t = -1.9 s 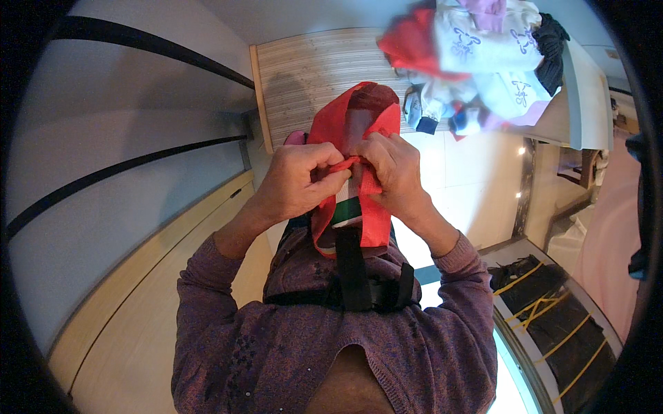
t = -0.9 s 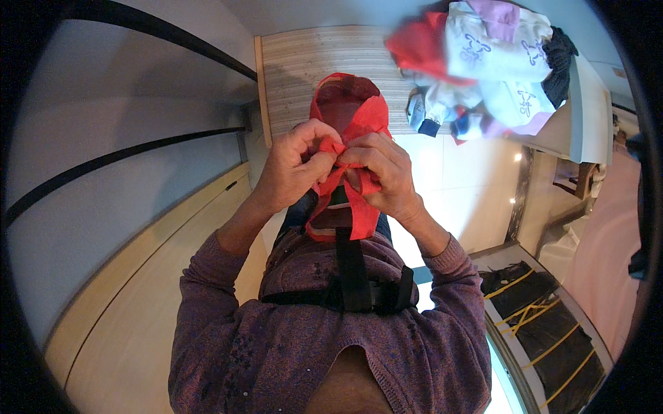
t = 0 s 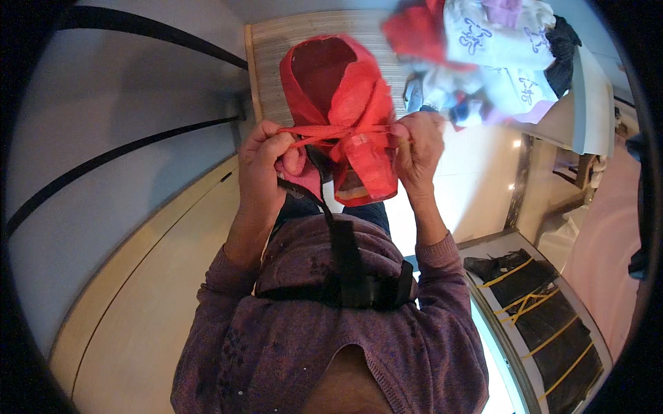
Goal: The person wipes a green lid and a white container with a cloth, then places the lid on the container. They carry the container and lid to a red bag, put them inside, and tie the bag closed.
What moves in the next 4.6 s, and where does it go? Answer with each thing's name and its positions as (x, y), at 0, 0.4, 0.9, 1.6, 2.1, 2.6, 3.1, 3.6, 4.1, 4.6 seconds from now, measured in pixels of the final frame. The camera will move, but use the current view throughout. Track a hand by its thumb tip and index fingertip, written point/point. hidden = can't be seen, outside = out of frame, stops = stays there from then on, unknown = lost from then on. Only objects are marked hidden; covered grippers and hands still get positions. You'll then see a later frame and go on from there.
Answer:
red fabric bag: (342, 116) (345, 123) (342, 130) (324, 133) (326, 140) (329, 150) (362, 142) (381, 145) (365, 164) (326, 205)
pink and grey cloth: (304, 178) (297, 161) (298, 161) hidden hidden hidden hidden hidden hidden hidden
left hand: (284, 135)/(289, 143) (288, 111)/(296, 113) (287, 116)/(295, 126) (332, 170)/(333, 162) (313, 163)/(318, 154) (306, 155)/(306, 161) (327, 163)/(329, 151) (349, 164)/(348, 154) (337, 179)/(338, 176) (305, 214)/(304, 211)
right hand: (388, 126)/(396, 126) (362, 150)/(373, 147) (387, 138)/(375, 157) (326, 168)/(327, 153) (323, 173)/(326, 167) (324, 164)/(322, 159) (349, 163)/(341, 159) (365, 162)/(361, 158) (349, 189)/(345, 184) (313, 214)/(313, 208)

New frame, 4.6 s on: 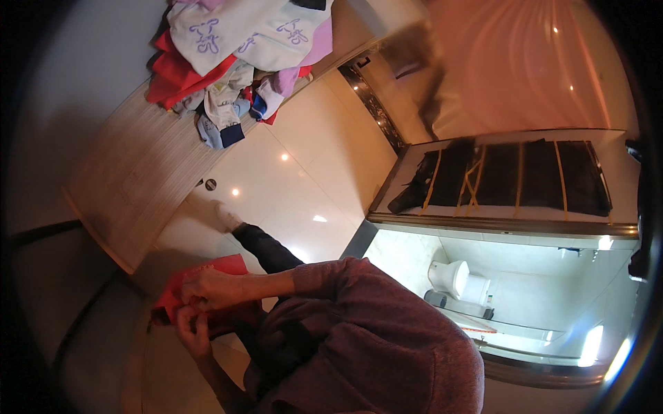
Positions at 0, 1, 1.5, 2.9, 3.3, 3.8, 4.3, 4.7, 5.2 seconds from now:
red fabric bag: (205, 290) (249, 239) (245, 242) (216, 251) (208, 259) (180, 220) (155, 226) (162, 229) hidden
pink and grey cloth: hidden hidden hidden hidden (216, 274) (200, 258) (208, 261) (217, 259) (221, 226)
left hand: (198, 312)/(196, 311) (239, 258)/(239, 256) (235, 263)/(236, 262) (230, 240)/(230, 239) (224, 241)/(221, 240) (208, 250)/(207, 248) (211, 247)/(210, 244) (210, 251)/(209, 246) (217, 259)/(214, 255)
right hand: (201, 307)/(196, 303) (245, 254)/(237, 252) (241, 251)/(237, 246) (249, 225)/(243, 212) (236, 214)/(236, 212) (200, 188)/(196, 180) (171, 191)/(172, 188) (229, 237)/(232, 247) (225, 216)/(226, 222)

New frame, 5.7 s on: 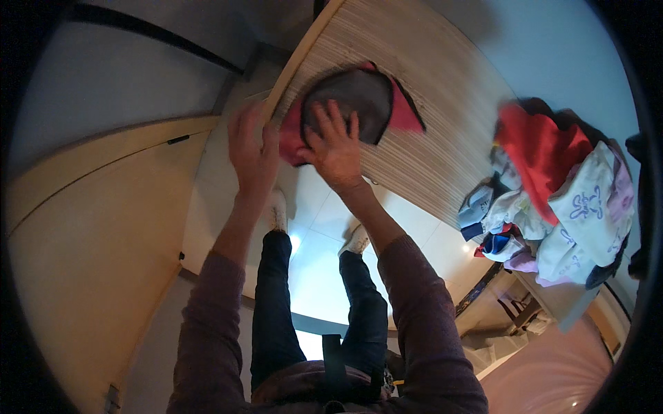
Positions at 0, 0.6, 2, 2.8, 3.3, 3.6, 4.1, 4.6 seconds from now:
pink and grey cloth: (350, 109) (456, 55) (368, 204) (407, 251) (537, 209) (623, 177) hidden hidden
left hand: (272, 123)/(264, 105) (298, 90)/(284, 58) (325, 197)/(323, 177) (211, 222)/(226, 182) (319, 112)/(306, 77) outside unknown
right hand: (307, 144)/(320, 117) (433, 56)/(452, 49) (416, 237)/(401, 201) (486, 250)/(480, 236) (604, 234)/(594, 215) unknown

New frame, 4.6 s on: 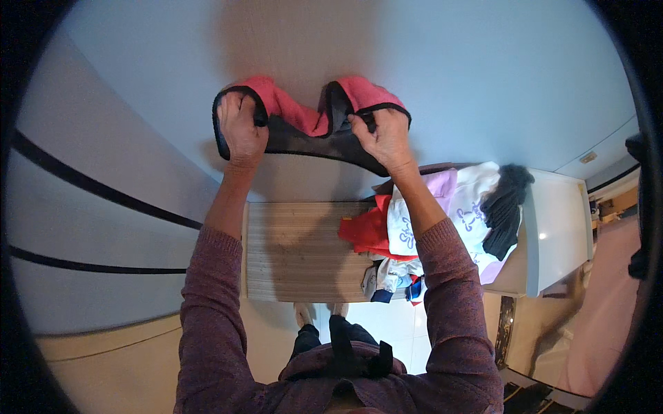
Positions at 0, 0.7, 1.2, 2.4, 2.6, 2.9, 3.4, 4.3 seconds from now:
pink and grey cloth: (309, 124) (281, 239) (301, 248) (302, 283) (302, 286) (303, 280) (309, 265) (302, 260)
left hand: (257, 114)/(252, 96) (168, 212)/(169, 179) (309, 237)/(313, 200) (298, 278)/(305, 262) (302, 282)/(303, 271) (304, 283)/(301, 269) (294, 271)/(291, 261) (281, 259)/(279, 248)
right hand: (356, 114)/(360, 100) (427, 228)/(415, 215) (307, 221)/(315, 206) (334, 252)/(326, 228) (330, 243)/(329, 243) (316, 261)/(315, 259) (325, 256)/(322, 253) (323, 253)/(323, 251)

